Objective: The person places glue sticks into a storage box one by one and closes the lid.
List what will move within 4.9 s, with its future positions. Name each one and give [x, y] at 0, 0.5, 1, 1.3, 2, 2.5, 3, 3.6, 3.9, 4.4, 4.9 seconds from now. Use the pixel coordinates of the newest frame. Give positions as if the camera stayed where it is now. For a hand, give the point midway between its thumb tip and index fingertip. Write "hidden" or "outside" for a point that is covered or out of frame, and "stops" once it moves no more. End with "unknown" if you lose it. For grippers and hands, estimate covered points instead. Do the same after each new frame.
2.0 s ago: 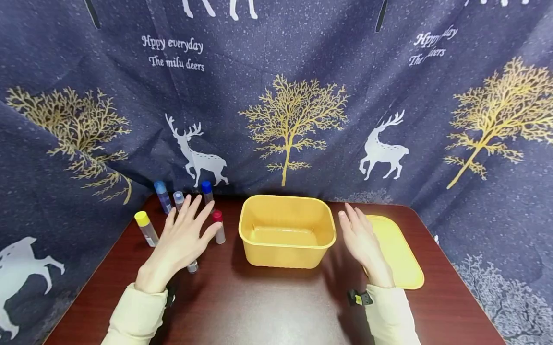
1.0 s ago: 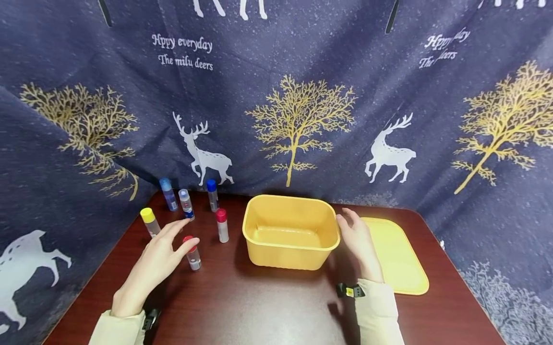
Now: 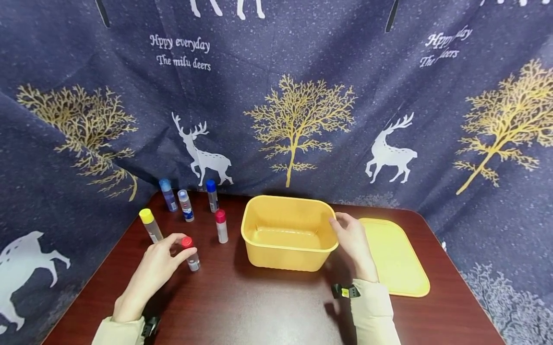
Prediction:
clear glue stick with bright red cap: [191, 255] [192, 254] [195, 250] [199, 241] [221, 212] [256, 200] [292, 205] [308, 215] [309, 220] [313, 228] [315, 231]
left hand: [189, 244] [189, 244] [193, 238] [197, 230] [222, 205] [263, 190] [299, 196] [310, 207] [312, 212] [315, 218] [317, 223]

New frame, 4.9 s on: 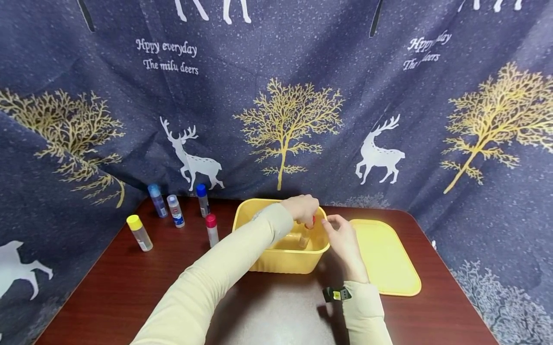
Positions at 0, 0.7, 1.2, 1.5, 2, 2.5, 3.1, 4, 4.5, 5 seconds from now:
left hand: [308, 225] [313, 224] [314, 214] [300, 212] [246, 210] [215, 213] [208, 215] [210, 222] stops

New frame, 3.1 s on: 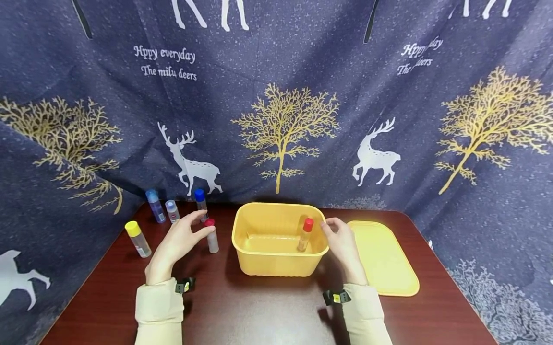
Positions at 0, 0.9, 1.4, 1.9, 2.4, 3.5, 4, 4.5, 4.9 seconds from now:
frosted glue stick with crimson cap: [212, 237] [213, 237] [212, 236] [212, 236] [212, 231] [215, 227] [246, 215] [273, 216] [279, 217]
left hand: [207, 219] [210, 226] [210, 226] [211, 227] [211, 221] [214, 217] [252, 208] [280, 212] [285, 215]

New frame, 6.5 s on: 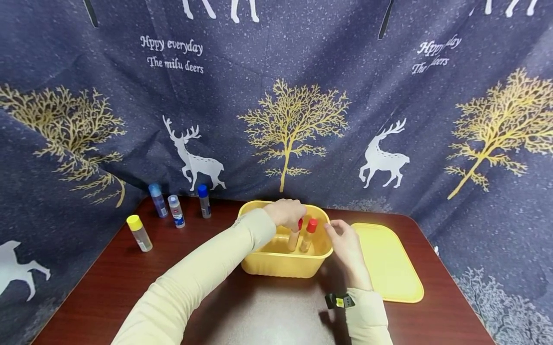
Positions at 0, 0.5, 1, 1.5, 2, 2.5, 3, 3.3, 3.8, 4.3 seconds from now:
left hand: [295, 228] [296, 230] [298, 232] [303, 223] [290, 213] [237, 201] [196, 206] [175, 207] [147, 210] [137, 214]

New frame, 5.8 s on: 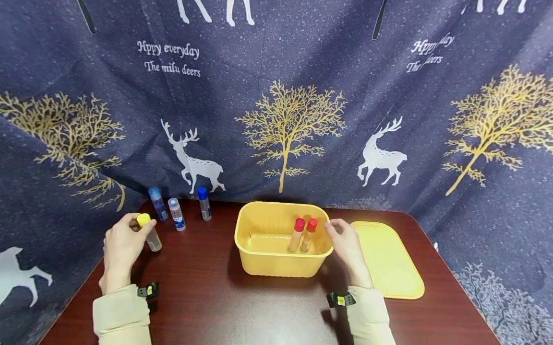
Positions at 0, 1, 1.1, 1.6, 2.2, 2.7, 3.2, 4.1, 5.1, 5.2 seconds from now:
glue stick with yellow cap: [150, 233] [190, 225] [196, 225] [227, 209] [283, 219] [286, 226] [284, 232] stops
left hand: [144, 219] [186, 212] [193, 213] [232, 200] [286, 212] [289, 218] [286, 223] [287, 227] [272, 205] [262, 203]

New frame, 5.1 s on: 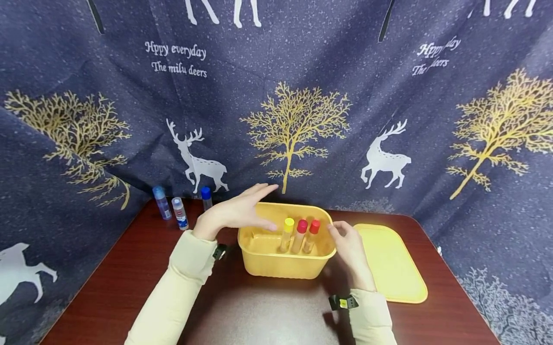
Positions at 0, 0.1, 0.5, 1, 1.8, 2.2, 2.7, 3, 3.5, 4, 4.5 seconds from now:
glue stick with dark blue cap: [207, 199] [207, 199] [207, 199] [207, 199] [209, 201] [211, 201] [214, 209] [215, 210] [220, 205] [232, 206] [244, 209]
left hand: [275, 206] [266, 204] [226, 202] [210, 192] [207, 190] [207, 194] [210, 200] [212, 200] [214, 194] [227, 197] [242, 202]

